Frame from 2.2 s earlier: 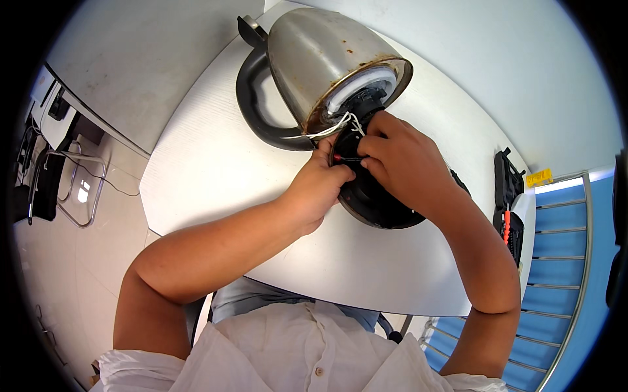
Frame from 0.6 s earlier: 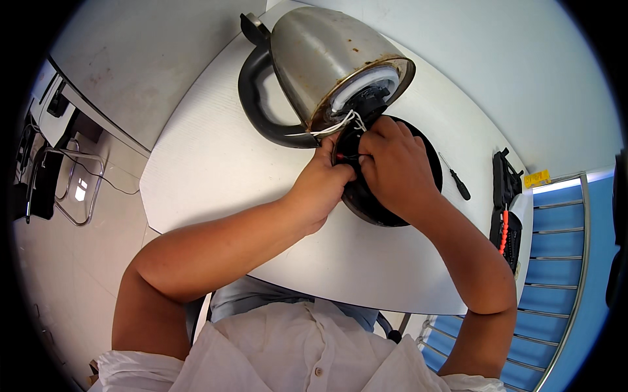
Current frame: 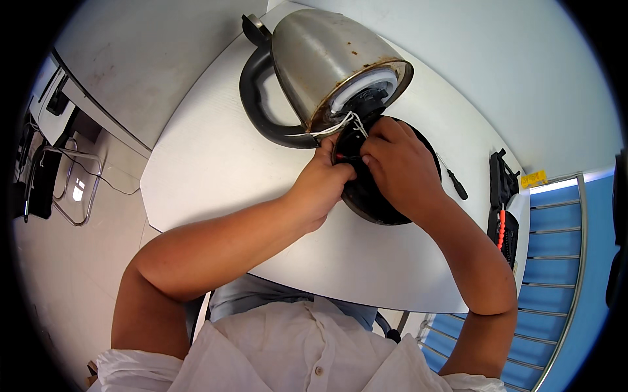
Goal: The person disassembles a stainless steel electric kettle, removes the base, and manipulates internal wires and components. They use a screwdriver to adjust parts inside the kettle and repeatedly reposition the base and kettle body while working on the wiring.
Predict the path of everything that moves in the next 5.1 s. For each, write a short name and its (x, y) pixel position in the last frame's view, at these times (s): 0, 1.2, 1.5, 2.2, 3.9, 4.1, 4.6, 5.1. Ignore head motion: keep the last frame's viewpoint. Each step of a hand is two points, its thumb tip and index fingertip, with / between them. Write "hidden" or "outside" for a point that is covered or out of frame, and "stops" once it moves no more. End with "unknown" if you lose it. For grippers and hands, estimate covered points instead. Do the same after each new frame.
left hand: (353, 175)/(349, 137) (350, 157)/(347, 136) (348, 156)/(348, 135) (354, 171)/(349, 135) (352, 175)/(353, 137) stops

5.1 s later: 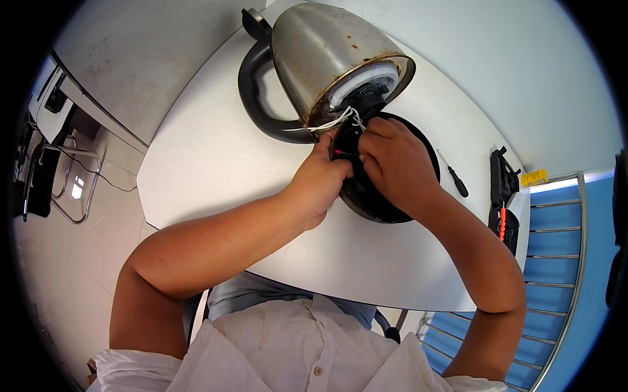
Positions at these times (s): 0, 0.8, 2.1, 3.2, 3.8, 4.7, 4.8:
left hand: (352, 171)/(348, 131) (354, 168)/(351, 133) (353, 153)/(350, 130) (349, 154)/(342, 130) (347, 158)/(349, 134) (332, 130)/(349, 139) (328, 128)/(347, 138)
right hand: (368, 156)/(367, 155) (367, 154)/(369, 152) (367, 154)/(368, 151) (364, 155)/(373, 154) (362, 160)/(373, 156) (438, 168)/(433, 137) (432, 170)/(430, 135)

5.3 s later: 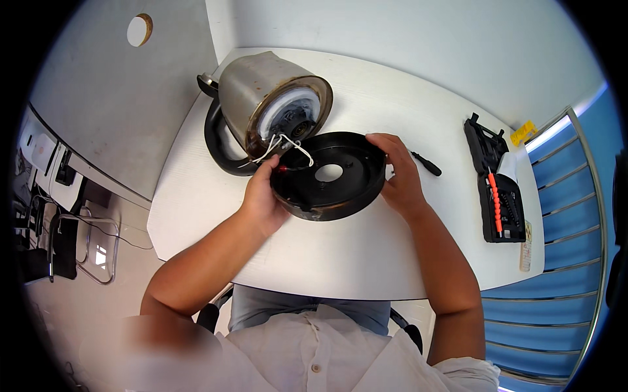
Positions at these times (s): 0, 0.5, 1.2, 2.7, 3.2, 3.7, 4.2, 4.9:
stainless steel kettle body: (270, 102) (270, 102) (270, 102) (276, 98) (273, 98) (279, 115) (275, 107) (270, 101)
round black plastic kettle base: (328, 175) (327, 176) (327, 175) (318, 186) (337, 172) (335, 190) (330, 188) (323, 177)
left hand: (278, 155)/(300, 155) (277, 156)/(300, 157) (221, 198)/(231, 175) (209, 111)/(207, 100) (204, 112)/(196, 96) (199, 124)/(195, 76) (200, 117)/(202, 83) (205, 113)/(205, 99)
right hand: (366, 170)/(368, 133) (361, 169)/(370, 134) (358, 172)/(364, 143) (365, 181)/(353, 153) (366, 172)/(368, 142) (362, 174)/(366, 148) (360, 176)/(366, 151) (368, 175)/(370, 153)

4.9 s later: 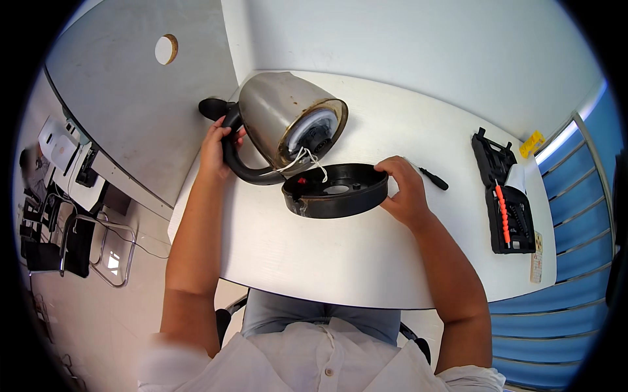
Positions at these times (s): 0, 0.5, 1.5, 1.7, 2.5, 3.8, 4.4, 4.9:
stainless steel kettle body: (287, 121) (286, 123) (281, 125) (289, 127) (302, 104) (299, 110) (299, 112) (297, 115)
round black plastic kettle base: (336, 191) (334, 186) (324, 199) (323, 202) (325, 174) (321, 182) (322, 189) (320, 191)
left hand: (227, 129)/(227, 116) (229, 124)/(228, 114) (228, 123)/(214, 107) (238, 137)/(229, 118) (269, 139)/(257, 127) (259, 136)/(250, 125) (250, 120)/(249, 118) (237, 113)/(243, 119)
right hand: (377, 189)/(378, 169) (367, 193)/(378, 173) (363, 204)/(372, 184) (366, 205)/(373, 185) (370, 193)/(370, 169) (362, 204)/(371, 185) (365, 195)/(369, 178) (360, 198)/(368, 175)

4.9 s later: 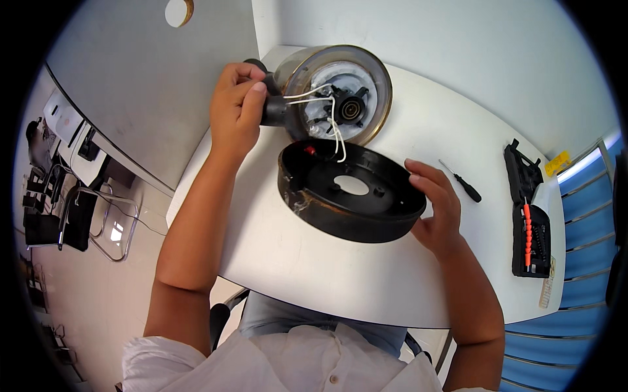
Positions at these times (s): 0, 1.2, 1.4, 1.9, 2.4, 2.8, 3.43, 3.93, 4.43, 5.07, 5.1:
stainless steel kettle body: (331, 96) (310, 76) (307, 71) (285, 61) (327, 94) (342, 105) (339, 108) (339, 108) (339, 109) (350, 110) (351, 111)
round black plastic kettle base: (351, 190) (291, 189) (287, 185) (230, 181) (304, 220) (290, 224) (282, 217) (275, 209) (276, 210) (312, 212) (313, 213)
left hand: (260, 85)/(266, 94) (211, 81)/(224, 73) (208, 80)/(221, 73) (189, 80)/(205, 71) (224, 86)/(231, 69) (238, 91)/(257, 95) (248, 89)/(269, 99) (259, 87)/(286, 79) (257, 87)/(287, 85) (265, 89)/(282, 108) (265, 90)/(283, 108)
right hand: (395, 203)/(411, 179) (379, 224)/(384, 186) (381, 221)/(384, 185) (385, 219)/(382, 184) (387, 216)/(385, 177) (386, 221)/(384, 176) (385, 220)/(385, 175) (383, 224)/(385, 174) (386, 223)/(387, 175) (391, 213)/(391, 174) (391, 214)/(391, 174)

